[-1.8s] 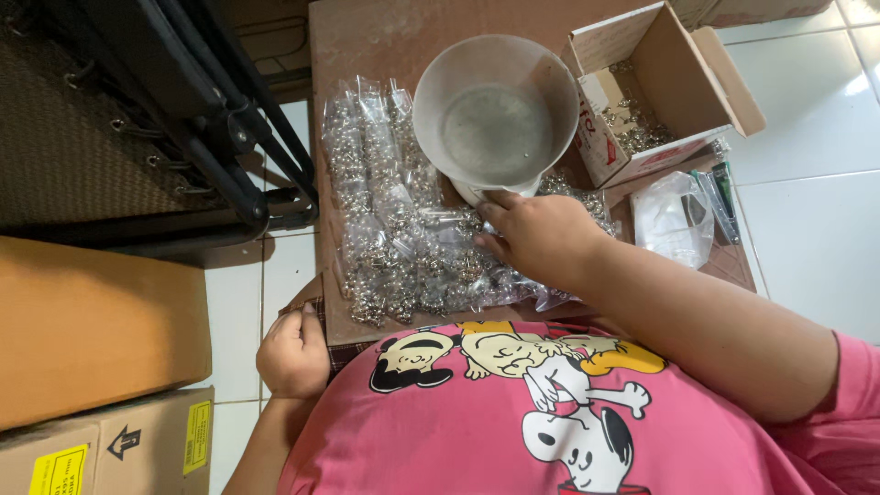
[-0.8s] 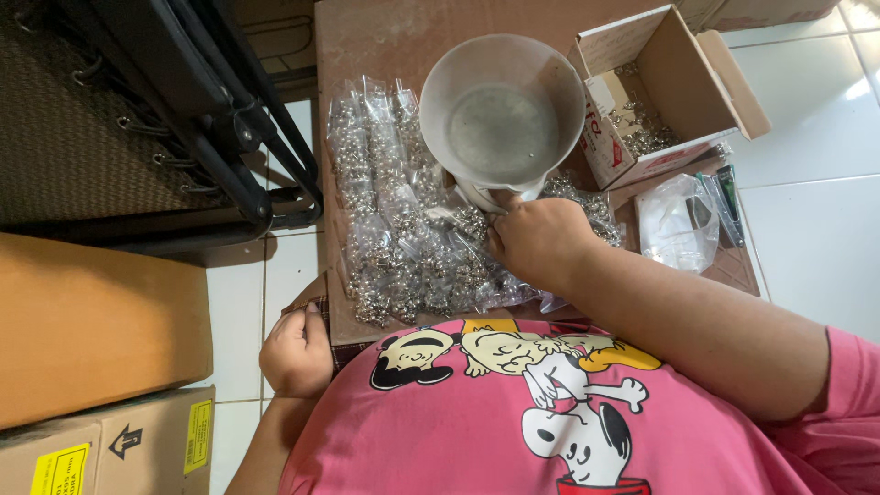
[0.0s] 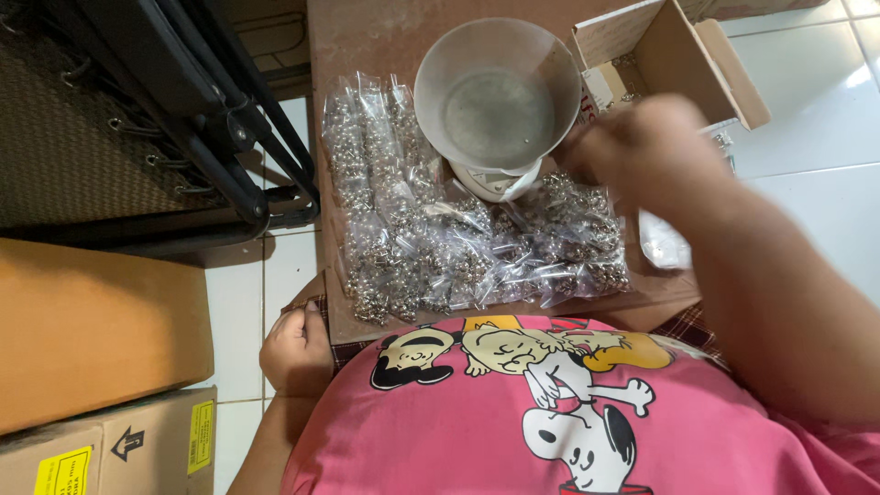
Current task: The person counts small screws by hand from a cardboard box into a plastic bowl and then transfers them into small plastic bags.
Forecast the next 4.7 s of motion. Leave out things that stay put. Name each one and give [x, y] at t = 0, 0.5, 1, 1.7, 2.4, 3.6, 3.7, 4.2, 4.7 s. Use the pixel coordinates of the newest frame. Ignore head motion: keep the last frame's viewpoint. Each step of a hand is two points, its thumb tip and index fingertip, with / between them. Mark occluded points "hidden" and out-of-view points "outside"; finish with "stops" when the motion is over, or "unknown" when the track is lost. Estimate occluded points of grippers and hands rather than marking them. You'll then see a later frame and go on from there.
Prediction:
bunch of small silver screws: hidden hidden hidden hidden [553, 62] [491, 126] stops
right hand: [570, 156]/[571, 176] [622, 121]/[606, 111] [623, 150]/[613, 121] [612, 153]/[613, 144] [573, 71]/[569, 55] [643, 140]/[621, 108] [645, 140]/[616, 115] [622, 155]/[610, 158] [630, 122]/[619, 115]

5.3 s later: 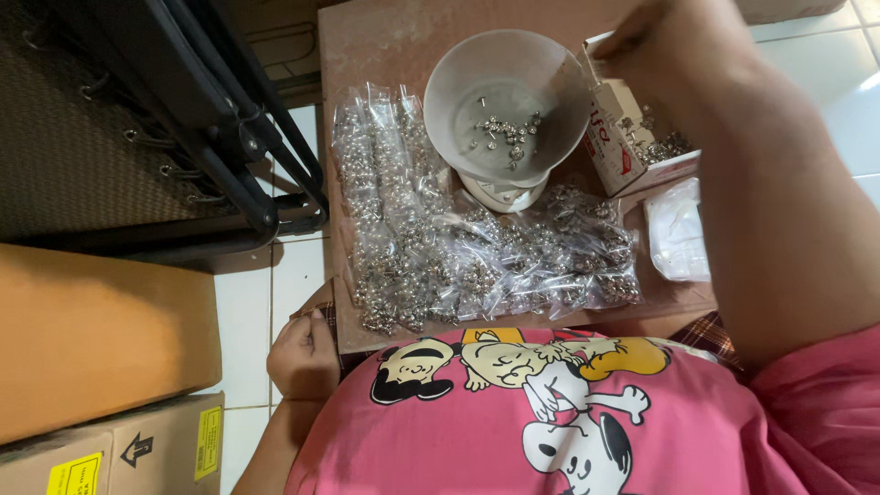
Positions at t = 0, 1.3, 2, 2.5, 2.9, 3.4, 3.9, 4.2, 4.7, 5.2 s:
bunch of small silver screws: [600, 58] [506, 117] [498, 118] hidden hidden hidden hidden hidden hidden hidden
left hand: [313, 315]/[317, 346] [312, 315]/[318, 343] [313, 315]/[318, 347] [313, 315]/[319, 343] [313, 317]/[320, 341] [313, 316]/[318, 341] [314, 318]/[317, 345] [314, 317]/[317, 344] [311, 320]/[315, 349] [429, 251]/[428, 246]
right hand: [596, 67]/[596, 59] [515, 113]/[501, 113] [508, 123]/[495, 117] [577, 87]/[541, 86] [677, 89]/[640, 84] [707, 190]/[726, 189] [676, 239]/[689, 236] [689, 244]/[683, 236] [713, 206]/[715, 199] [642, 190]/[660, 100]

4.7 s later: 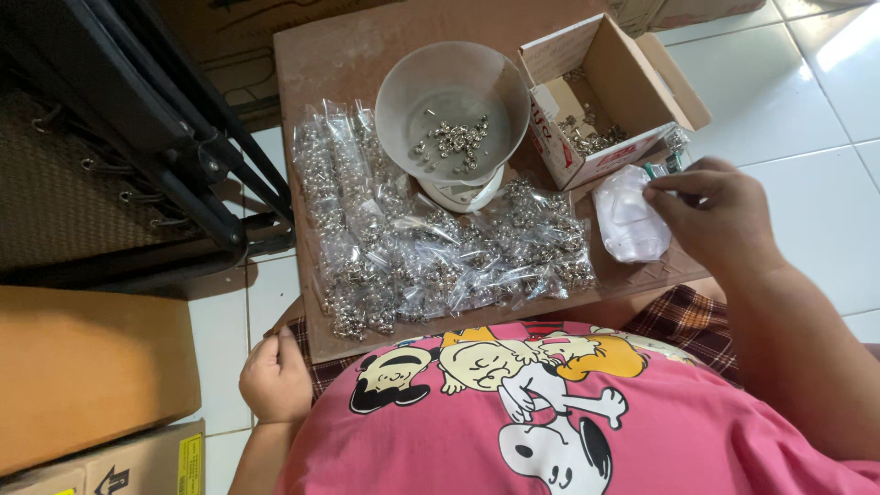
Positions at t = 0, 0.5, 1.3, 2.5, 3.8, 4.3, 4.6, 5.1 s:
small clear plastic bag: hidden [554, 154] [474, 235] [479, 235] [503, 250] [496, 257] [485, 257] [465, 198]
small clear plastic bag: hidden hidden [615, 148] [625, 193] hidden hidden hidden hidden
left hand: [283, 333]/[289, 362] [376, 249]/[378, 246] [465, 223]/[464, 221] [469, 228]/[469, 229] [500, 248]/[501, 253] [498, 255]/[488, 249] [515, 278]/[498, 227] [482, 206]/[481, 178]
right hand: [649, 191]/[651, 185] [567, 177]/[573, 95] [625, 166]/[647, 166] [650, 223]/[639, 222] [509, 248]/[514, 224] [525, 254]/[511, 253] [513, 260]/[498, 259] [489, 205]/[473, 208]

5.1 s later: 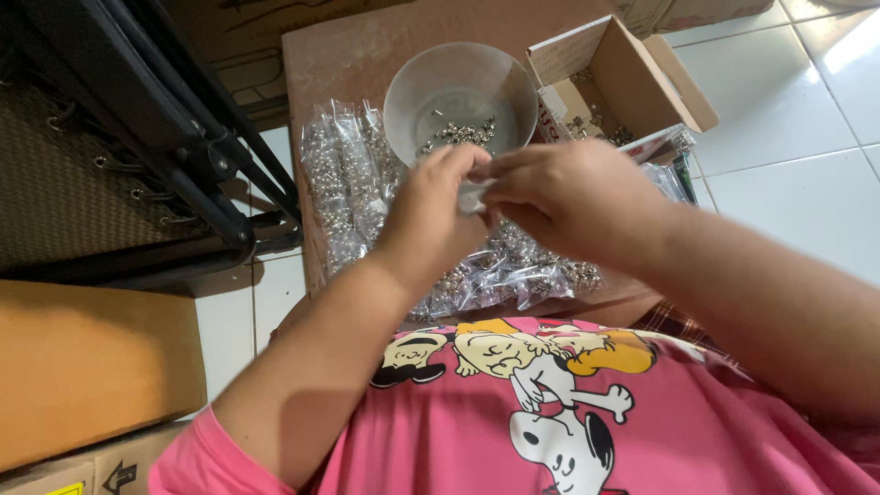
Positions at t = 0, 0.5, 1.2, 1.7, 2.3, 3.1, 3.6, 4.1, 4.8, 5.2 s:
small clear plastic bag: [474, 197] [444, 121] [433, 119] [430, 122] [438, 122] [427, 124] [430, 126] [443, 128] [426, 126] [435, 133]
left hand: [491, 205]/[490, 178] [463, 133]/[483, 116] [462, 124]/[444, 120] [455, 132]/[437, 125] [465, 132]/[444, 123] [451, 127]/[435, 127] [444, 135]/[439, 129] [466, 140]/[447, 132] [449, 129]/[435, 124] [456, 139]/[439, 129]
right hand: [498, 204]/[482, 207] [445, 123]/[454, 126] [458, 171]/[460, 135] [480, 143]/[469, 147] [450, 99]/[426, 97] [469, 173]/[477, 132] [484, 140]/[484, 150] [466, 107]/[447, 114] [477, 163]/[481, 146] [480, 158]/[477, 155]

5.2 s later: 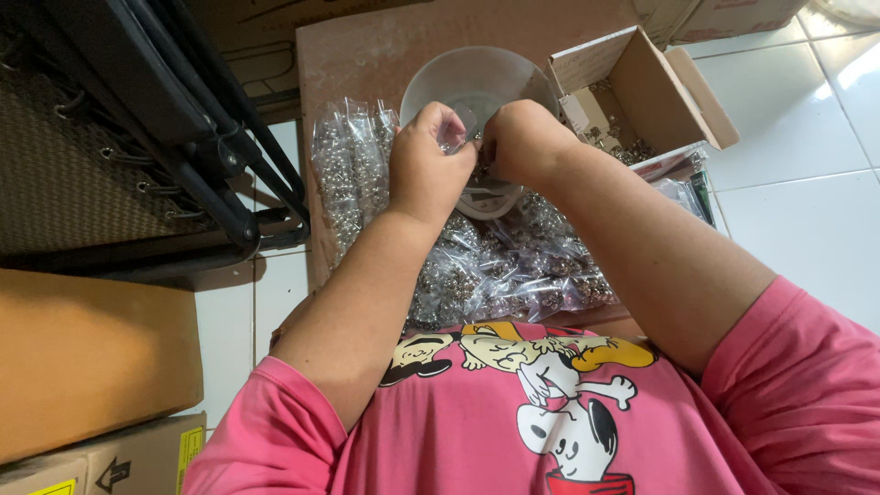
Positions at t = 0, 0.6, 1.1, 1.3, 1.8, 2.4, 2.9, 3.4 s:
right hand: [495, 164]/[492, 162] [504, 103]/[487, 95] [471, 130]/[467, 124] [494, 101]/[482, 98] [500, 162]/[489, 158] [491, 161]/[498, 155] [473, 130]/[465, 126] [513, 161]/[493, 161]

